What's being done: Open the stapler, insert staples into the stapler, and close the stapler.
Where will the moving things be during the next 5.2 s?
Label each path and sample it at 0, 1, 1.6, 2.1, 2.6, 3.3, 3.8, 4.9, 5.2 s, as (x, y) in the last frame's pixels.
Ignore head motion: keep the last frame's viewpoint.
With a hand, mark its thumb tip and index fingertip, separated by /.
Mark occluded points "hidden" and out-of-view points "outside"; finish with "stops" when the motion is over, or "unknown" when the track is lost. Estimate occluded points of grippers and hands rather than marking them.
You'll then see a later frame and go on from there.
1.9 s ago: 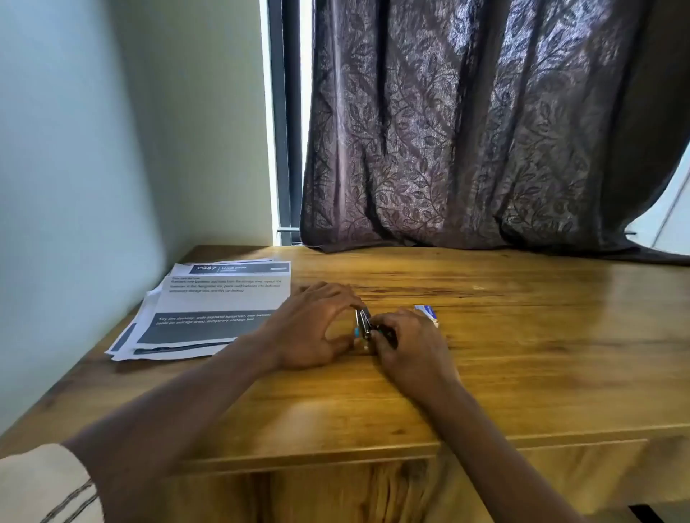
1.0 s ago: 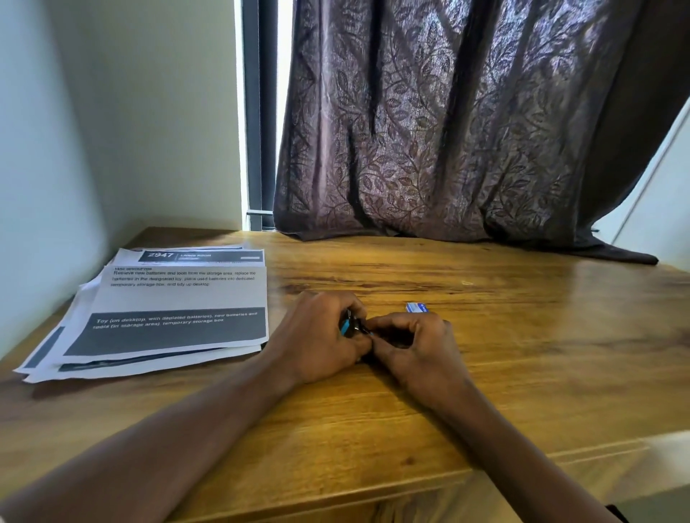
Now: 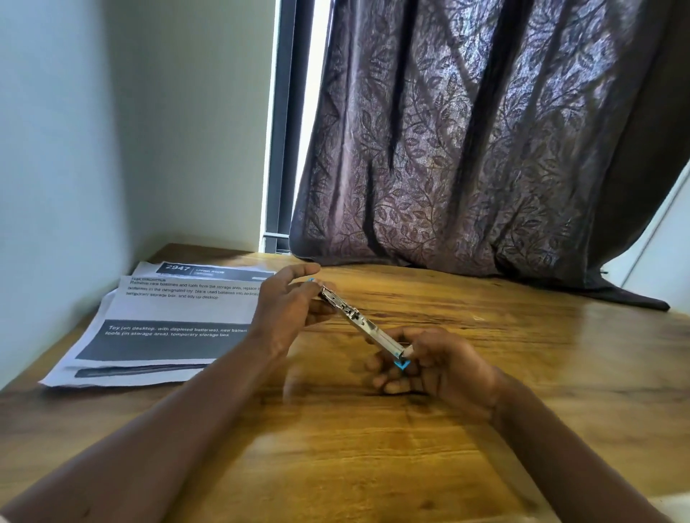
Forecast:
small metal stapler with blue tips: (359, 321) (347, 345) (350, 344) (339, 345) (328, 329) (335, 319) (333, 316) (353, 303) (352, 304)
left hand: (317, 282)/(321, 270) (322, 280)/(330, 275) (332, 286)/(334, 289) (320, 283)/(321, 295) (301, 268)/(301, 269) (326, 301)/(329, 290) (333, 303)/(334, 292) (321, 306)/(326, 307) (318, 309)/(323, 308)
right hand: (402, 353)/(367, 344) (326, 293)/(317, 305) (325, 290)/(312, 310) (327, 307)/(318, 309) (321, 314)/(312, 303) (325, 308)/(323, 291) (328, 311)/(323, 296) (349, 309)/(357, 295) (350, 310)/(359, 295)

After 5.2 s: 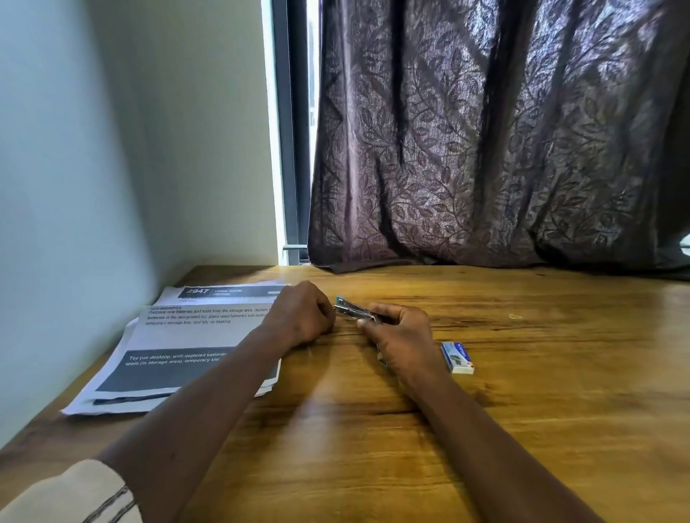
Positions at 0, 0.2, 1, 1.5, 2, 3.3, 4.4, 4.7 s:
small metal stapler with blue tips: (360, 313) (362, 313) (376, 345) (371, 359) (370, 349) stops
small blue and white staple box: (457, 357) (457, 357) (457, 357) (457, 357) (457, 357) (353, 295) (364, 297) (373, 294)
left hand: (330, 320)/(335, 319) (336, 301)/(332, 300) (353, 330)/(353, 315) (369, 348)/(369, 345) (365, 355)/(364, 337) (346, 286)/(347, 285) (336, 290)/(347, 286) (339, 294)/(339, 281)
right hand: (358, 320)/(370, 303) (357, 319)/(370, 304) (380, 341)/(373, 327) (392, 359)/(380, 341) (453, 336)/(457, 322) (368, 310)/(356, 288) (373, 291)/(366, 288) (371, 298)/(374, 283)

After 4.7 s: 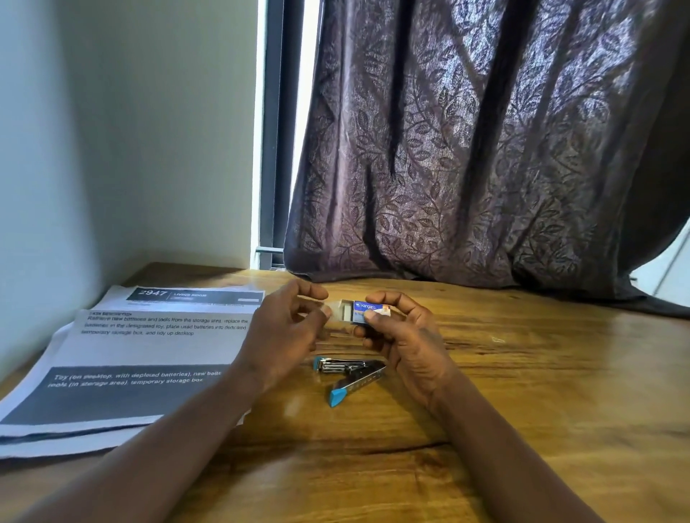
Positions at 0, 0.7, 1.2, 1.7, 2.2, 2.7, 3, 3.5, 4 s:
short strip of staples: hidden hidden hidden hidden (307, 347) (307, 347) (307, 347) (315, 334) (338, 320)
left hand: (325, 309)/(326, 294) (344, 333)/(346, 306) (345, 328)/(341, 321) (340, 317)/(341, 312) (314, 319)/(328, 316) (301, 357)/(306, 354) (298, 330)/(307, 324) (312, 328)/(319, 323) (333, 318)/(342, 309)
right hand: (362, 315)/(366, 299) (363, 318)/(364, 303) (361, 322)/(361, 307) (363, 323)/(362, 310) (367, 325)/(362, 311) (371, 325)/(367, 311) (368, 324)/(364, 311) stops

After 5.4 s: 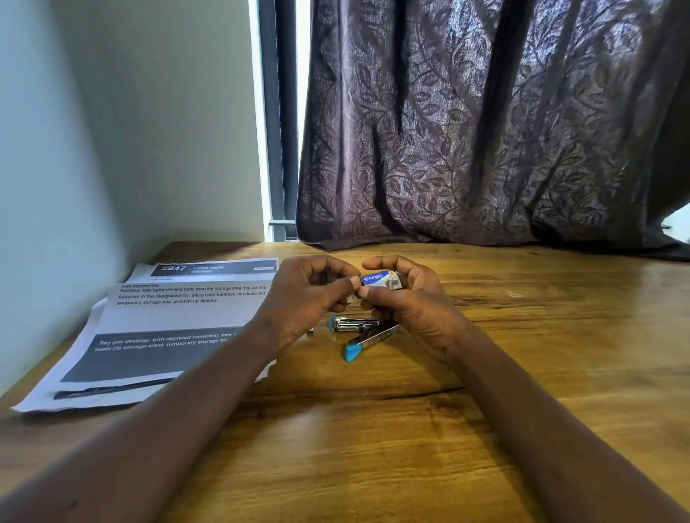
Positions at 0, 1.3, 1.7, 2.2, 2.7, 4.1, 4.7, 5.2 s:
small metal stapler with blue tips: (364, 332) (364, 332) (364, 332) (364, 332) (364, 332) (364, 332) (351, 336) (356, 334)
small blue and white staple box: (379, 283) (380, 288) (376, 292) (376, 292) (375, 280) (406, 316) hidden hidden
left hand: (354, 281)/(358, 278) (356, 296)/(361, 285) (354, 289)/(365, 285) (363, 299)/(365, 282) (353, 287)/(352, 271) (361, 291)/(361, 268) (318, 319)/(318, 299) (320, 314)/(326, 302)
right hand: (357, 293)/(361, 267) (362, 297)/(359, 274) (365, 293)/(359, 280) (375, 283)/(362, 277) (372, 281)/(370, 262) (404, 301)/(405, 300) (348, 323)/(356, 314) (364, 316)/(359, 311)

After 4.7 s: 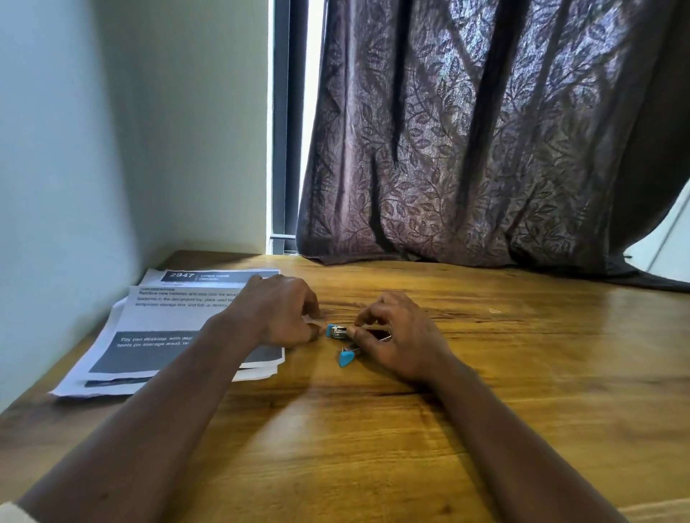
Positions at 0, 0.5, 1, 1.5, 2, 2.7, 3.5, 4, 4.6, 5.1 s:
small metal stapler with blue tips: (350, 341) (355, 339) (352, 337) (348, 332) (365, 318) (378, 330) (376, 342) (372, 337) (370, 336) (365, 333)
left hand: (320, 325)/(320, 308) (322, 321)/(329, 310) (332, 330)/(344, 317) (328, 324)/(338, 309) (326, 301)/(338, 291) (352, 287)/(353, 277) (356, 296)/(358, 288) (358, 304)/(361, 294) (356, 300)/(354, 293) (352, 301)/(347, 281)
right hand: (348, 330)/(355, 322) (362, 324)/(357, 320) (355, 352)/(346, 325) (340, 345)/(343, 333) (360, 321)/(374, 315) (367, 320)/(370, 310) (361, 319)/(370, 299) (358, 309)/(368, 300) (353, 306)/(355, 299) (359, 312)/(355, 290)

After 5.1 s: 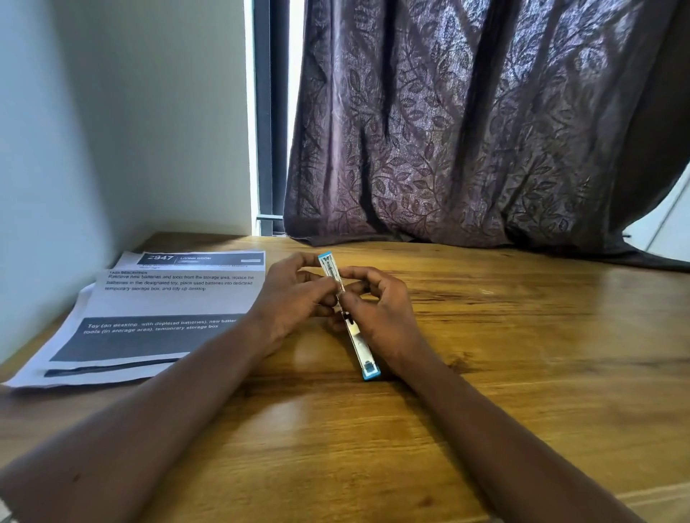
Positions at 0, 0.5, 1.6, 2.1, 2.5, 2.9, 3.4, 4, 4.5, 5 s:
small metal stapler with blue tips: (348, 316) (351, 323) (349, 317) (347, 318) (341, 315) (350, 301) (372, 279) (346, 274) (347, 270) (344, 316)
left hand: (336, 283)/(331, 261) (339, 278)/(338, 267) (367, 297)/(366, 274) (369, 301)/(362, 296) (365, 295)/(360, 296) (354, 276)/(359, 288) (351, 271)/(358, 269) (351, 292)/(352, 258) (351, 280)/(348, 248) (344, 289)/(348, 286)
right hand: (343, 295)/(339, 272) (346, 292)/(340, 287) (366, 274)/(359, 285) (375, 279)/(368, 281) (376, 270)/(350, 266) (378, 259)/(366, 262) (379, 260)/(377, 256) (343, 303)/(339, 277) (339, 295)/(339, 272) (353, 288)/(364, 283)

